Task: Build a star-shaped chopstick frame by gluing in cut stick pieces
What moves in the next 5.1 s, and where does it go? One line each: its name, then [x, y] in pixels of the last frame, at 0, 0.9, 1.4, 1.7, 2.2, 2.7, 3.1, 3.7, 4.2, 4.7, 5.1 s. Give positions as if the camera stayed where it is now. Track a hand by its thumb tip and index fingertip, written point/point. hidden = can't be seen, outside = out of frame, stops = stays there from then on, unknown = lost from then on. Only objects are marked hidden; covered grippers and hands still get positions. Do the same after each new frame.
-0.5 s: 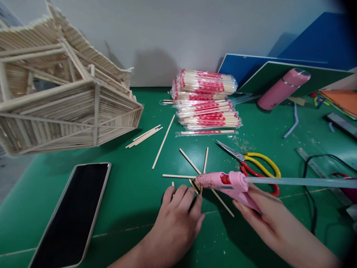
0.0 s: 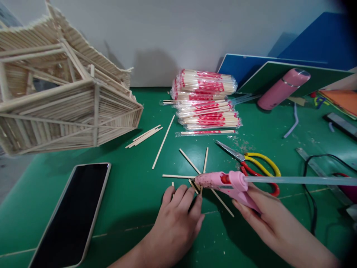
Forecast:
pink hot glue gun: [230, 183] [235, 189] [239, 193] [239, 194] [240, 192] [249, 184] [254, 185] [257, 186] [263, 183] [262, 180] [261, 178]
left hand: [204, 215]/[204, 199] [204, 214]/[204, 200] [203, 214]/[205, 200] [203, 213]/[205, 201] [203, 213]/[204, 201] [203, 214]/[205, 202] [202, 213]/[205, 200] [201, 210]/[201, 193] [201, 211]/[201, 192] [199, 207]/[194, 185] [199, 207]/[194, 186]
right hand: [239, 206]/[224, 181] [245, 213]/[228, 187] [251, 218]/[239, 208] [252, 221]/[240, 212] [254, 218]/[237, 196] [255, 211]/[254, 211] [259, 213]/[256, 208] [261, 214]/[260, 212] [264, 209]/[260, 203] [262, 206]/[258, 202] [261, 203]/[256, 196]

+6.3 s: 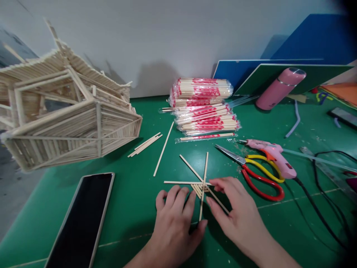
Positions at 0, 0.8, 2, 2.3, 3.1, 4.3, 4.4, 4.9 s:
left hand: [203, 217]/[198, 194] [190, 208]/[194, 187] [192, 208]/[195, 186] [193, 207]/[195, 186] [192, 207]/[195, 186] [196, 210]/[196, 187] stops
right hand: [213, 199]/[209, 185] [204, 202]/[202, 189] [203, 197]/[206, 191] stops

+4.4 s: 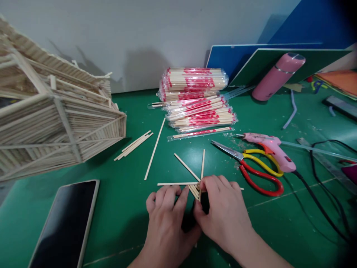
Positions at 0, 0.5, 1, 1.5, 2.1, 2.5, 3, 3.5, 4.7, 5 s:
left hand: [194, 215]/[192, 190] [195, 216]/[192, 193] [194, 215]/[190, 191] [194, 215]/[192, 191] [194, 216]/[192, 191] [202, 221]/[195, 199] [206, 219]/[195, 200] [206, 220]/[197, 199] stops
right hand: [200, 197]/[201, 193] [201, 197]/[202, 193] [199, 196]/[202, 194] [199, 195]/[201, 192] [200, 196]/[201, 192] [230, 204]/[227, 195] [224, 204]/[213, 188] [216, 203]/[201, 182] [213, 200]/[202, 179] [217, 199]/[205, 180]

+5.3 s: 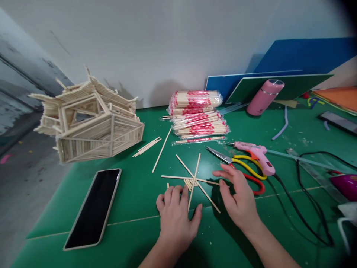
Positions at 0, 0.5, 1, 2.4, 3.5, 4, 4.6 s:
pink hot glue gun: [257, 152] [257, 152] [257, 152] [271, 147] [269, 150] stops
red and yellow scissors: [234, 162] [234, 162] [234, 162] [234, 162] [241, 166] [239, 169] [239, 169]
short cut chopstick piece: [168, 185] [168, 185] [168, 185] [180, 190] [192, 187] [198, 192] [195, 198]
left hand: [197, 204]/[188, 188] [195, 209]/[188, 192] [213, 254]/[215, 230] [179, 196]/[177, 199] [191, 193]/[196, 191] [192, 192]/[198, 191] [187, 193]/[190, 196]
right hand: [223, 184]/[222, 166] [243, 197]/[241, 180] [243, 222]/[234, 214] [278, 162]/[281, 154] [252, 171]/[251, 168] [214, 192]/[209, 181] [202, 194]/[196, 191]

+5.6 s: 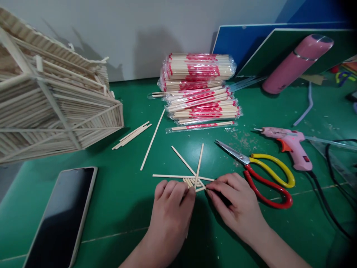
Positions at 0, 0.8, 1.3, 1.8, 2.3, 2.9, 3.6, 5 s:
left hand: [190, 197]/[196, 193] [190, 193]/[195, 191] [192, 193]/[195, 190] [195, 193]/[198, 190] [195, 196]/[199, 190] [193, 190]/[198, 190] [189, 190]/[195, 194] [196, 189]/[199, 193]

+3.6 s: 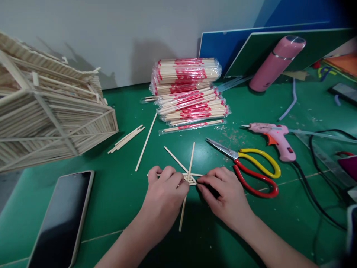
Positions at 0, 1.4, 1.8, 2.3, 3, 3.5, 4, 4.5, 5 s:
red and yellow scissors: [242, 159] [242, 159] [242, 159] [242, 159] [242, 159] [242, 159] [240, 161] [242, 214] [224, 217]
short cut chopstick piece: [191, 185] [190, 184] [190, 184] [191, 183] [191, 184] [168, 198] [179, 222] [176, 223] [176, 227]
left hand: [181, 186]/[187, 190] [186, 185]/[190, 188] [186, 185]/[189, 188] [186, 184]/[189, 188] [187, 185]/[191, 187] [165, 202]/[166, 206] [178, 224]/[177, 236] [173, 226]/[173, 234] [172, 235]/[171, 235]
right hand: [202, 186]/[197, 183] [198, 183]/[196, 184] [198, 183]/[196, 184] [199, 184]/[196, 184] [211, 179]/[206, 177] [254, 167]/[255, 156] [254, 162]/[254, 162] [256, 241]/[240, 202] [234, 256]/[225, 204]

